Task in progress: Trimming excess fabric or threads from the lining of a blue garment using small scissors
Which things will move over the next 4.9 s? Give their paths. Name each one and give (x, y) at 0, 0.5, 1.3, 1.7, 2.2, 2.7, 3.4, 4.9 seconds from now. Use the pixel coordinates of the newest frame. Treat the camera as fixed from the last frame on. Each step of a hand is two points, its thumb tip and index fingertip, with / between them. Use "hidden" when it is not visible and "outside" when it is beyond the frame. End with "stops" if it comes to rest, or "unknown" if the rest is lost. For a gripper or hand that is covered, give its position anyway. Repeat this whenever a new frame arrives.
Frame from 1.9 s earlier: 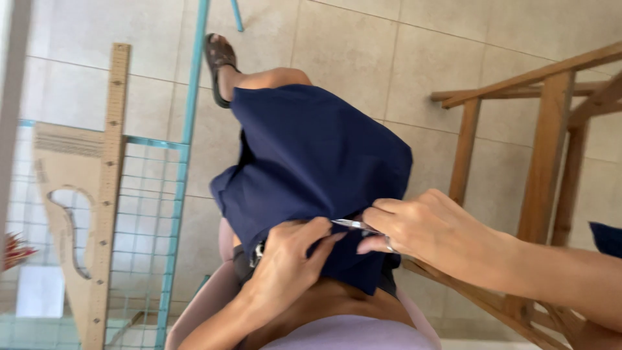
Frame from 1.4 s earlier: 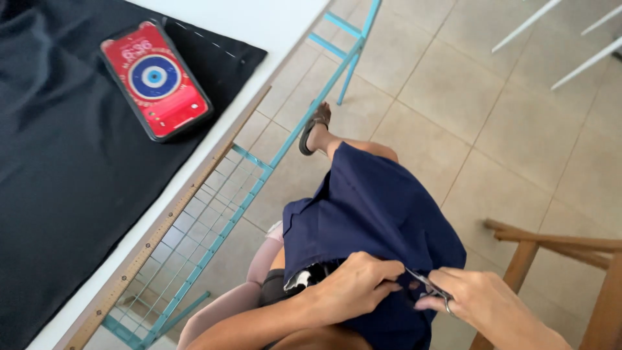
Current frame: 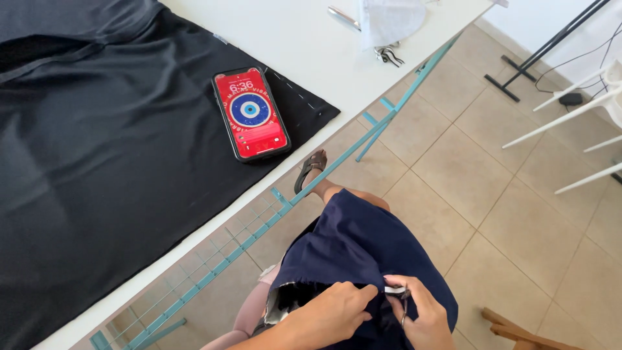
navy blue garment with dark lining: (358, 258) (355, 257) (354, 258) (355, 257) (355, 257) (356, 258) (385, 268) (395, 293)
small metal scissors: (402, 297) (399, 294) (403, 294) (404, 294) (404, 295) (405, 301) (451, 300) outside
left hand: (369, 317)/(363, 306) (369, 317)/(358, 308) (373, 318)/(355, 309) (375, 319)/(357, 312) (373, 319)/(354, 308) (377, 286)/(346, 299) (387, 322)/(396, 324) (370, 315)/(376, 306)
right hand: (392, 293)/(388, 280) (384, 284)/(385, 283) (389, 287)/(388, 283) (390, 287)/(390, 282) (389, 286)/(389, 281) (391, 289)/(388, 287) (442, 279)/(440, 280) outside

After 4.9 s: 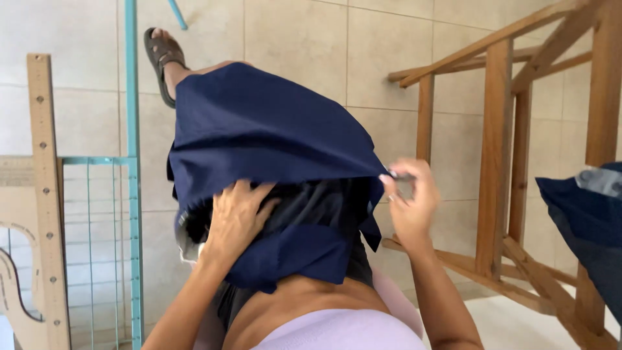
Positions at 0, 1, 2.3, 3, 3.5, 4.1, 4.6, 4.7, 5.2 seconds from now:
navy blue garment with dark lining: (274, 170) (301, 184) (282, 185) (282, 182) (281, 183) (277, 187) stops
small metal scissors: (401, 185) (400, 213) (392, 180) (408, 189) (384, 302) (352, 276) (355, 275) (359, 275) (365, 248)
left hand: (275, 201)/(274, 189) (170, 94)/(160, 68) (279, 205)/(292, 220) (318, 234)/(312, 238) (328, 263)/(327, 249) (327, 271)/(329, 257) (327, 270)/(329, 258) (326, 269)/(329, 256) (325, 269)/(328, 263)
right hand: (383, 169)/(392, 171) (378, 217)/(380, 199) (376, 179)/(376, 161) (392, 178)/(396, 176) (361, 335)/(355, 302) (339, 306)/(357, 282) (340, 293)/(357, 285) (348, 297)/(360, 287) (344, 253)/(350, 253)

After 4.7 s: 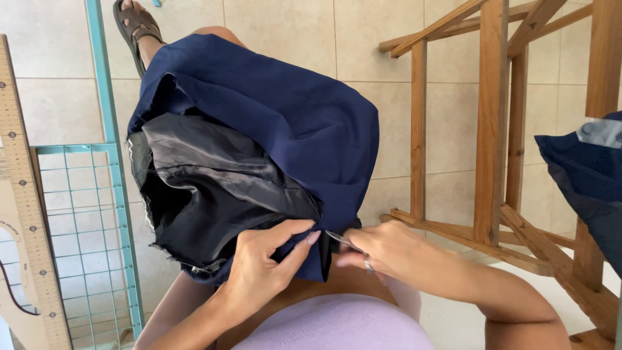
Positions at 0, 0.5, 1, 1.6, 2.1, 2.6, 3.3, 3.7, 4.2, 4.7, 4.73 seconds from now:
small metal scissors: (350, 245) (353, 214) (376, 203) (362, 257) (349, 252) (358, 250) (355, 253) (362, 243) (380, 200) (378, 205) (377, 208)
left hand: (313, 239)/(316, 226) (312, 239)/(315, 233) (310, 240)/(312, 237) (315, 237)/(320, 227) (314, 239)/(321, 227) (314, 238)/(322, 226) (314, 238)/(322, 227) (315, 240)/(324, 230) (309, 221)/(314, 229) (310, 225)/(306, 230) (314, 231)/(309, 232)
right hand: (340, 268)/(352, 257) (331, 221)/(337, 220) (348, 207)/(345, 206) (354, 309)/(356, 288) (341, 285)/(342, 288) (351, 285)/(351, 289) (349, 287)/(350, 291) (346, 276)/(354, 279) (359, 189)/(351, 190) (349, 202)/(347, 196) (349, 204)/(347, 197)

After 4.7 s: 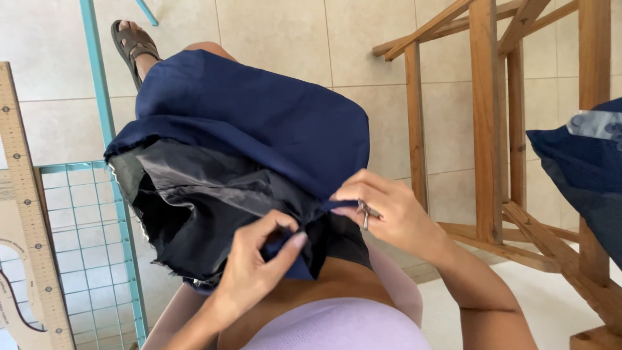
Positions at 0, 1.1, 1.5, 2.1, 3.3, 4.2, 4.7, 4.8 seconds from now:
navy blue garment with dark lining: (243, 165) (249, 181) (247, 181) (247, 180) (246, 182) (250, 167) (251, 136) (252, 119)
small metal scissors: (365, 210) (349, 273) (344, 269) (345, 269) (358, 253) (394, 231) (371, 207) (372, 221)
left hand: (303, 235)/(299, 237) (324, 270)/(326, 262) (323, 274)/(328, 262) (323, 273)/(326, 259) (319, 267)/(322, 266) (226, 208)/(248, 218) (149, 79)/(170, 83) outside
right hand: (338, 207)/(335, 200) (342, 305)/(364, 281) (338, 301)/(351, 278) (337, 301)/(353, 279) (339, 246)/(337, 248) (365, 223)/(366, 212) (349, 204)/(347, 198) (340, 209)/(342, 201)

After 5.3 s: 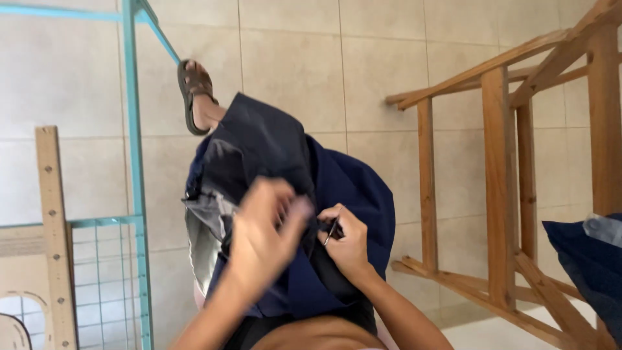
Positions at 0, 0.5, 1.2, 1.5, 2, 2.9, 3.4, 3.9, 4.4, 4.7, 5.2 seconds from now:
navy blue garment with dark lining: (292, 199) (277, 195) (270, 197) (270, 198) (269, 198) (267, 203) (269, 206) stops
small metal scissors: (332, 229) (331, 231) (313, 276) (312, 274) (330, 276) (341, 277) (306, 281) (307, 277) (320, 261) (338, 251) (336, 263)
left hand: (307, 204)/(294, 194) (304, 240)/(305, 238) (292, 254)/(300, 257) (292, 255)/(300, 258) (290, 256)/(296, 253) (285, 254)/(291, 247) (286, 255)/(291, 267) (286, 257)/(294, 267) (285, 258)/(289, 268) (268, 254)/(273, 263) (288, 255)/(287, 252)
right hand: (319, 227)/(320, 219) (323, 237)/(311, 215) (294, 298)/(321, 283) (293, 297)/(319, 283) (301, 285)/(308, 269) (306, 282)/(316, 271) (284, 309)/(304, 290) (285, 305)/(306, 291) (301, 254)/(304, 249) (316, 239)/(319, 241) (312, 252)/(317, 252)

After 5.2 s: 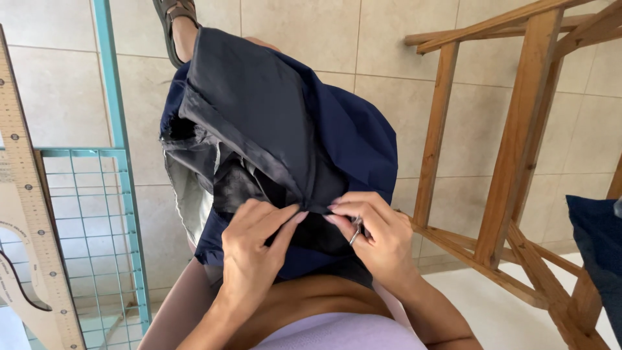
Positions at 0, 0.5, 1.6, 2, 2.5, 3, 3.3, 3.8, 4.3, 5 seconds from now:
small metal scissors: (357, 227) (315, 235) (319, 231) (317, 232) (316, 232) (319, 231) (336, 229) (334, 220) (339, 264) (310, 231)
left hand: (301, 213)/(301, 210) (292, 219)/(303, 212) (293, 223)/(303, 212) (288, 224)/(301, 209) (282, 229)/(298, 207) (283, 229)/(297, 209) (275, 224)/(289, 214) (296, 225)/(283, 208) (286, 212)/(291, 209) (283, 218)/(291, 215)
right hand: (330, 212)/(335, 212) (291, 263)/(309, 244) (298, 251)/(305, 249) (292, 263)/(309, 251) (291, 262)/(308, 251) (299, 253)/(308, 252) (300, 230)/(317, 209) (319, 197)/(319, 206) (306, 286)/(312, 257) (289, 259)/(307, 244)

